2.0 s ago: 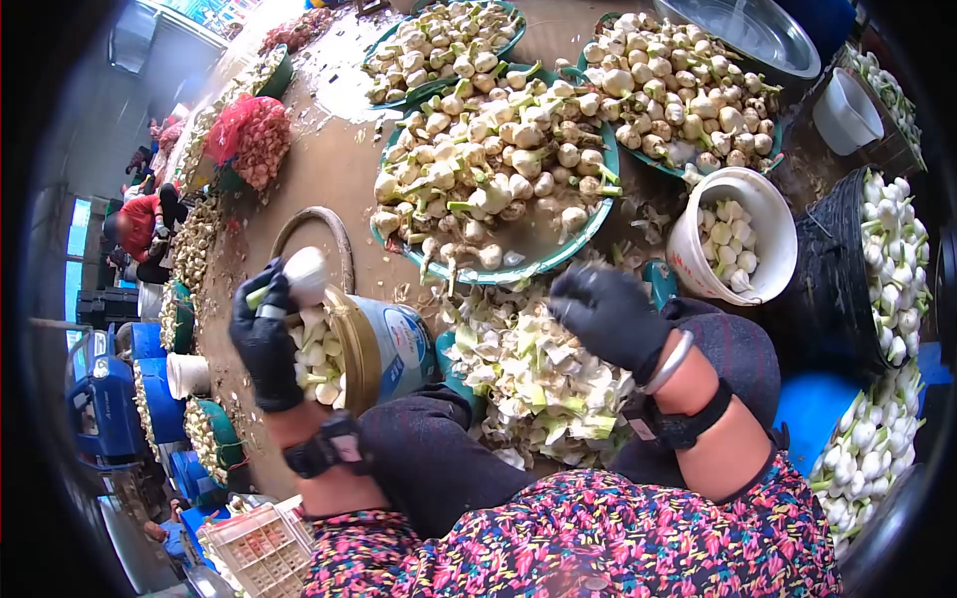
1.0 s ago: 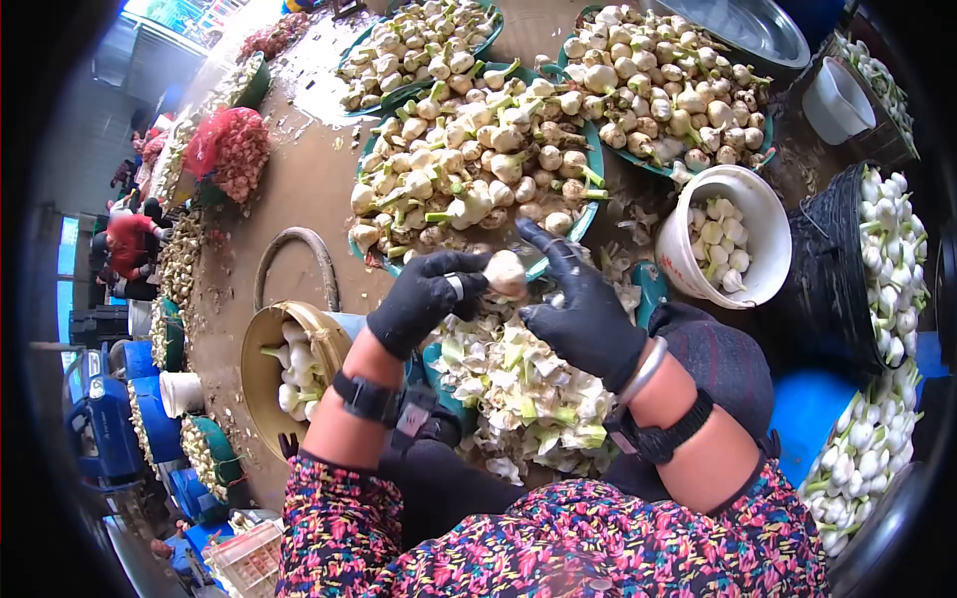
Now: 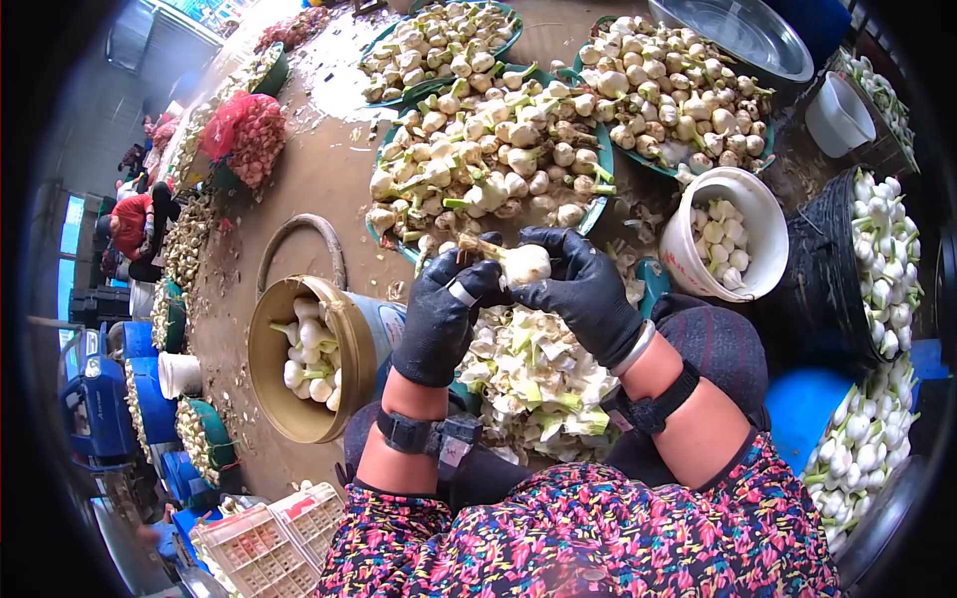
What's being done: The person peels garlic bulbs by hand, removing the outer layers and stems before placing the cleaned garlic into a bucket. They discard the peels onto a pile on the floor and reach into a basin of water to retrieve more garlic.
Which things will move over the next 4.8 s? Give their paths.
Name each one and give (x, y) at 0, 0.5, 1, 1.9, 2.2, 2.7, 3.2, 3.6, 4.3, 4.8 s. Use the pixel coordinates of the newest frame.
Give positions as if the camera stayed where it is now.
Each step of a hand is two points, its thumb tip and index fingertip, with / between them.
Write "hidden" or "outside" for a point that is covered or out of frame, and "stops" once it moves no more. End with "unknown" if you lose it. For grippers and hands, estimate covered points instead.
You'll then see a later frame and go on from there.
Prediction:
garlic bulb with stem: (523, 265) (528, 275) (542, 314) (495, 267) (474, 256) (395, 248) hidden hidden hidden hidden
garlic bulb with thick green stem: hidden hidden hidden hidden hidden hidden hidden (494, 248) (559, 247) (534, 260)
left hand: (495, 280)/(496, 247) (505, 290)/(515, 267) (514, 289)/(518, 269) (461, 257)/(471, 245) (437, 253)/(448, 230) (361, 259)/(360, 241) (465, 261)/(473, 247) (488, 253)/(485, 241) (490, 300)/(485, 274) (498, 270)/(506, 258)
right hand: (517, 290)/(525, 237) (539, 251)/(548, 222) (536, 275)/(522, 309) (526, 293)/(529, 283) (542, 363)/(545, 340) (560, 268)/(576, 276) (557, 341)/(542, 324) (546, 302)/(544, 262) (537, 273)/(558, 228) (510, 293)/(536, 232)

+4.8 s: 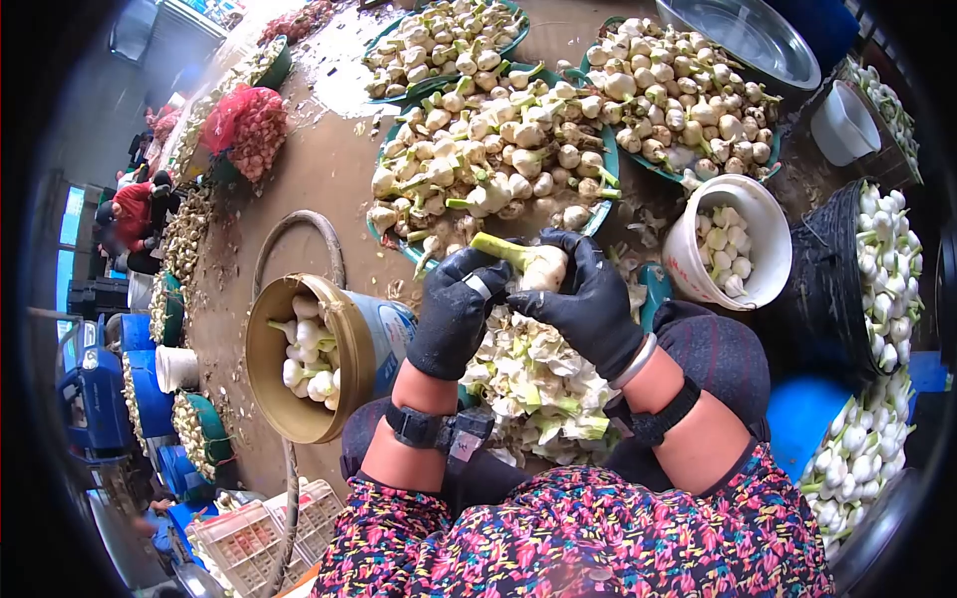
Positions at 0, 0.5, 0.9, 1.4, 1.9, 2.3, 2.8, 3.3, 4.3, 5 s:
garlic bulb with thick green stem: (540, 268) (544, 268) (545, 265) (548, 268) (566, 262) (554, 277) (548, 295) (503, 287) (274, 294) hidden
left hand: (503, 277)/(512, 265) (510, 279)/(517, 261) (502, 288)/(517, 262) (512, 287)/(522, 269) (525, 290)/(532, 258) (520, 293)/(524, 261) (495, 283)/(499, 249) (467, 265)/(478, 248) (250, 315)/(246, 296) (490, 311)/(485, 272)
right hand: (515, 302)/(542, 239) (523, 297)/(547, 242) (535, 287)/(546, 245) (530, 286)/(546, 245) (568, 254)/(555, 235) (553, 272)/(549, 243) (554, 264)/(528, 272) (530, 326)/(525, 306) (541, 339)/(553, 337) (521, 318)/(511, 301)

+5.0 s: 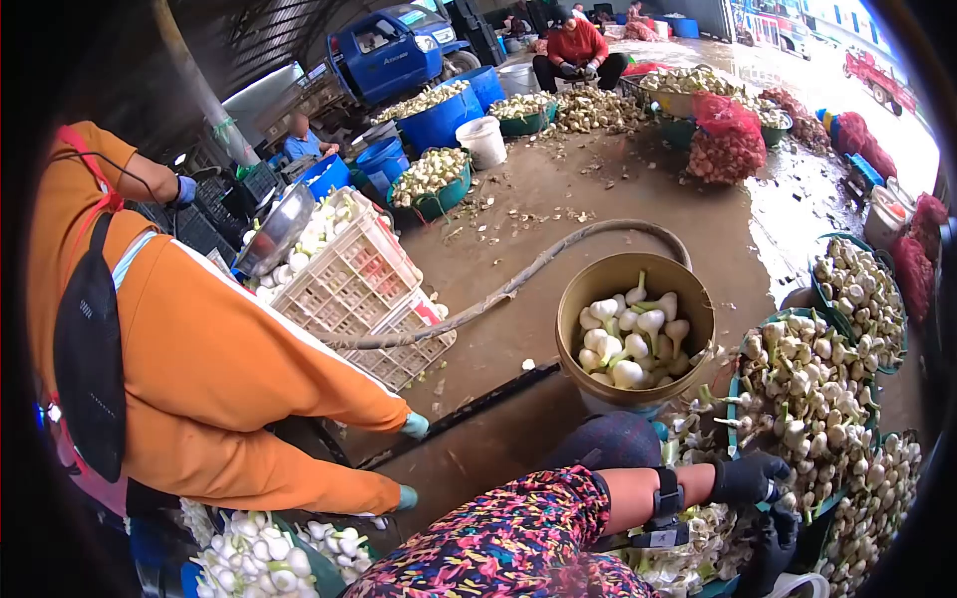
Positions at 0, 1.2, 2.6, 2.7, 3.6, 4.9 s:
left hand: (766, 498)/(783, 479) (764, 468)/(763, 461) (791, 496)/(806, 494) (797, 508)/(806, 506) (788, 510)/(803, 504) (795, 512)/(813, 494)
right hand: (770, 521)/(777, 508) (797, 534)/(812, 521) (791, 524)/(814, 504) (787, 524)/(818, 506) (800, 522)/(812, 504) (801, 527)/(808, 512)

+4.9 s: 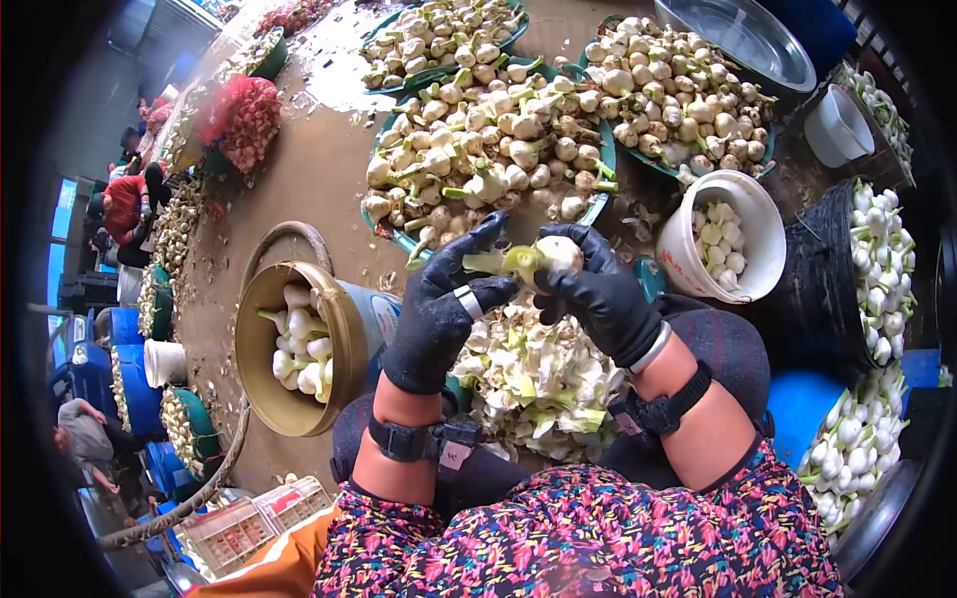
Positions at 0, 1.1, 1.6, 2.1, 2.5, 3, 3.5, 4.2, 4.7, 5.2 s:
garlic bulb with short stem: (555, 260) (528, 262) (514, 291) (486, 256) hidden hidden hidden hidden hidden hidden
garlic bulb with long stem: hidden hidden hidden hidden hidden hidden (525, 256) (526, 269) (518, 279) (537, 279)
left hand: (508, 283)/(507, 236) (505, 277)/(504, 248) (498, 296)/(507, 271) (453, 271)/(464, 252) (317, 281)/(319, 260) (474, 251)/(483, 240) (465, 275)/(477, 240) (490, 295)/(486, 279) (490, 280)/(496, 269) (494, 290)/(505, 276)
right hand: (551, 267)/(546, 236) (536, 272)/(534, 227) (535, 308)/(534, 287) (543, 356)/(542, 346) (523, 331)/(536, 321) (545, 291)/(552, 272) (515, 287)/(517, 231) (527, 290)/(527, 244) (527, 273)/(516, 250) (550, 248)/(522, 271)

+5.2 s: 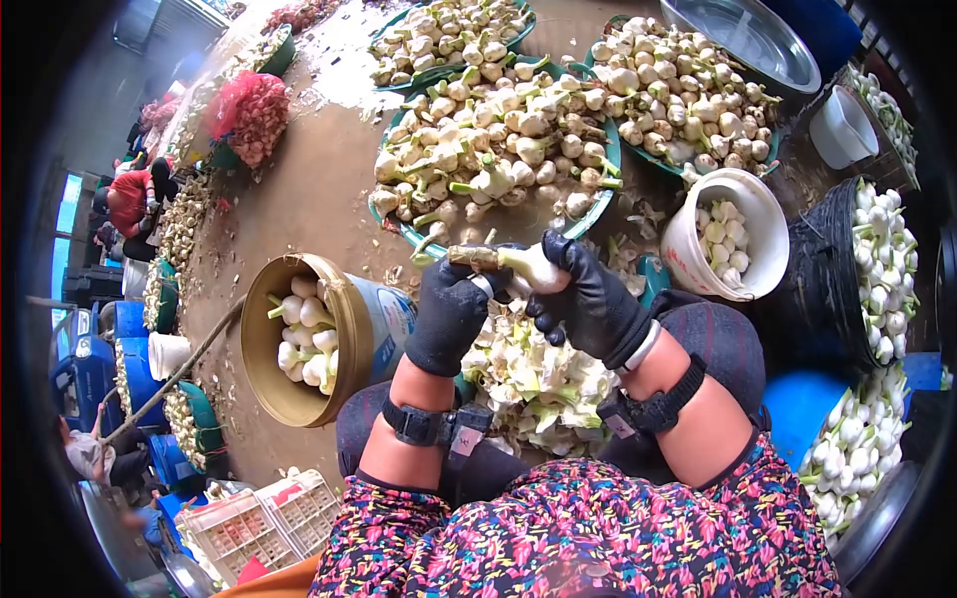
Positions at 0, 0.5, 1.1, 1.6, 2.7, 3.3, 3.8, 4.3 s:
garlic bulb with long stem: (541, 269) (552, 269) (542, 254) (546, 274) (573, 256) (553, 232) (497, 241) (508, 268)
left hand: (499, 280)/(510, 266) (416, 254)/(430, 228) (491, 269)/(491, 237) (476, 280)/(492, 245) (506, 313)/(517, 299) (518, 277)/(512, 236) (508, 270)/(482, 207) (529, 292)/(510, 232)
right hand: (554, 238)/(527, 261) (565, 244)/(538, 267) (550, 248)/(534, 240) (534, 268)/(543, 250) (568, 255)/(567, 246) (563, 231)/(554, 206) (539, 251)/(531, 237) (536, 278)/(533, 255)

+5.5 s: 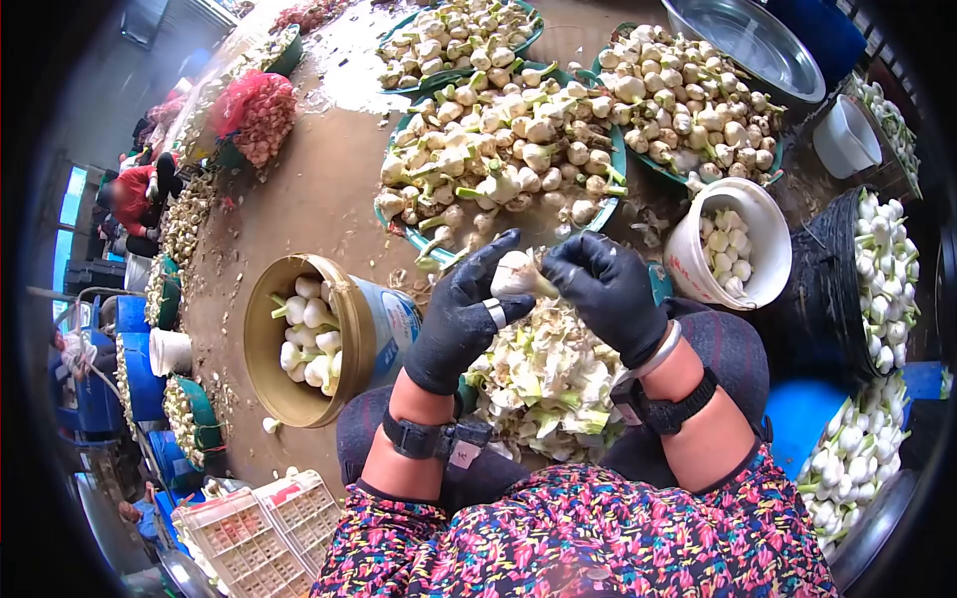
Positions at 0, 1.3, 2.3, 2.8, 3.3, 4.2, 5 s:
garlic bulb with long stem: (514, 277) (512, 271) (529, 260) (530, 273) (533, 265) (505, 267) (525, 301)
left hand: (534, 307)/(517, 239) (513, 296)/(516, 233) (530, 306)/(527, 264) (507, 281)/(510, 249) (513, 280)/(513, 244) (484, 277)/(491, 253) (495, 300)/(503, 298)
right hand: (551, 264)/(552, 267) (564, 263)/(558, 257) (528, 296)/(533, 231) (527, 299)/(534, 233) (533, 286)/(530, 236) (497, 292)/(502, 232) (533, 302)/(516, 278)

